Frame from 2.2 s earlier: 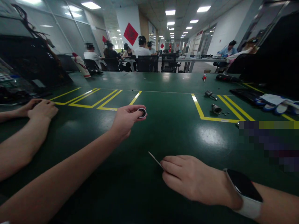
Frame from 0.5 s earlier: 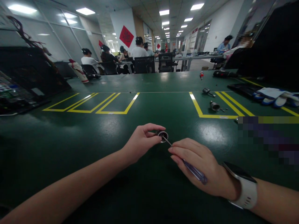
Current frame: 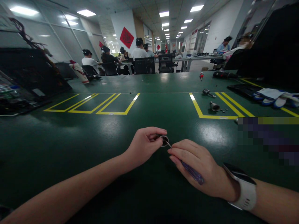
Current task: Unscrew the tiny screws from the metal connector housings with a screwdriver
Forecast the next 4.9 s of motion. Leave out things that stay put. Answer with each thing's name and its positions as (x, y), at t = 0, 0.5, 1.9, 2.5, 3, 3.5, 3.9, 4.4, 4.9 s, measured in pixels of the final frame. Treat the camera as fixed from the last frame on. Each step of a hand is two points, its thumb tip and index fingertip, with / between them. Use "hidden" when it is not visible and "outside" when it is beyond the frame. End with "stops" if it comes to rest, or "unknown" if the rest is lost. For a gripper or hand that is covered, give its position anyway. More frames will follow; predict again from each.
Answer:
round metal connector housing: (164, 141) (163, 140) (158, 121) (160, 106) (159, 105) (158, 104) (158, 102) stops
purple-handled screwdriver: (184, 164) (185, 163) (191, 143) (179, 103) (172, 103) (172, 103) (172, 101) (172, 97) (172, 96)
left hand: (165, 140)/(169, 134) (165, 139)/(168, 132) (162, 129)/(162, 115) (164, 110)/(160, 103) (164, 107)/(160, 108) (162, 106)/(160, 106) (162, 103)/(160, 104) (162, 101)/(159, 102) (163, 100)/(160, 102)
right hand: (175, 160)/(167, 158) (176, 160)/(169, 158) (181, 142)/(175, 141) (172, 102)/(173, 103) (167, 101)/(166, 106) (170, 99)/(169, 102) (167, 98)/(165, 102) (170, 93)/(167, 97) (171, 92)/(170, 95)

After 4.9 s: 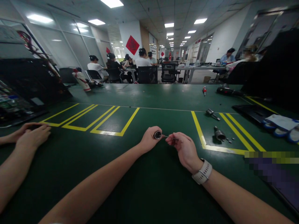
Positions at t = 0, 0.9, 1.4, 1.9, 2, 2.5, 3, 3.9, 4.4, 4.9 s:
round metal connector housing: (157, 135) (157, 134) (158, 134) (158, 137) (158, 136) (158, 136) (158, 143) (159, 141) stops
purple-handled screwdriver: (175, 139) (174, 140) (173, 139) (173, 142) (173, 141) (175, 140) (179, 142) (179, 143) (175, 148) (176, 140)
left hand: (163, 136)/(160, 137) (162, 136)/(159, 137) (164, 137)/(160, 138) (163, 138)/(160, 139) (163, 138)/(160, 139) (164, 139)/(161, 139) (164, 146)/(162, 146) (163, 144)/(162, 143) stops
right hand: (174, 133)/(171, 137) (170, 136)/(166, 141) (173, 134)/(171, 137) (173, 136)/(171, 140) (173, 136)/(171, 140) (174, 135)/(172, 138) (177, 134)/(175, 142) (178, 132)/(178, 142) (169, 141)/(168, 150) (175, 131)/(172, 140)

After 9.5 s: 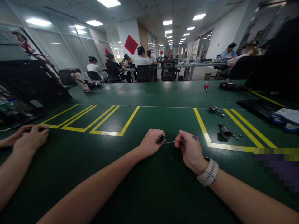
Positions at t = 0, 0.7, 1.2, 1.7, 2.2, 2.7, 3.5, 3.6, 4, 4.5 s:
purple-handled screwdriver: (181, 141) (183, 142) (183, 142) (183, 141) (178, 147) (176, 145) (179, 144) (179, 144) (179, 144) (179, 141)
right hand: (179, 130)/(178, 139) (177, 132)/(176, 142) (176, 132)/(176, 142) (180, 131)/(179, 141) (171, 140)/(170, 149) (169, 141)/(165, 144) (174, 137)/(171, 146) (174, 137)/(171, 146) (172, 138)/(169, 146) (173, 134)/(170, 141)

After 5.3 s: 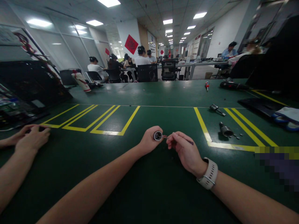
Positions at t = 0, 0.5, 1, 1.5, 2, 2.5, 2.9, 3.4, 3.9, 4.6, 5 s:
round metal connector housing: (157, 136) (160, 139) (160, 139) (162, 141) (162, 142) (162, 141) (161, 143) (160, 147) (148, 133) (139, 177) hidden
purple-handled screwdriver: (178, 140) (181, 139) (180, 142) (180, 142) (182, 141) (180, 141) (180, 144) (190, 144) (159, 171) (156, 176) (152, 219)
left hand: (165, 137)/(160, 138) (166, 139)/(162, 140) (166, 139)/(162, 140) (166, 142)/(164, 143) (166, 143)/(164, 143) (167, 142)/(164, 142) (168, 146)/(163, 145) (169, 153)/(163, 150) (157, 131)/(151, 135) (144, 178)/(144, 179) outside/(146, 209)
right hand: (173, 134)/(170, 139) (177, 131)/(176, 139) (175, 132)/(176, 144) (172, 134)/(173, 145) (177, 132)/(178, 143) (173, 133)/(175, 144) (173, 135)/(175, 146) (186, 135)/(187, 143) (155, 176)/(152, 170) (152, 180)/(148, 168) (147, 216)/(140, 194)

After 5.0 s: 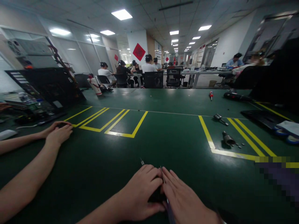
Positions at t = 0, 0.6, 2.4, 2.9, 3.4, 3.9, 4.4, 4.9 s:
round metal connector housing: hidden hidden (159, 133) (164, 143) (170, 151) (170, 151) (170, 151) (174, 154)
purple-handled screwdriver: (168, 202) (174, 177) (138, 222) (184, 169) (206, 153) (201, 154) (204, 154) (196, 175)
left hand: (164, 210)/(164, 193) (171, 172)/(167, 166) (165, 132)/(164, 132) (166, 141)/(167, 137) (169, 150)/(171, 143) (168, 152)/(172, 144) (170, 157)/(172, 144) (175, 159)/(176, 148)
right hand: (164, 200)/(157, 184) (172, 172)/(161, 163) outside (178, 168)/(175, 166) (197, 146)/(198, 161) (191, 149)/(194, 164) (194, 149)/(191, 154) (184, 167)/(181, 166)

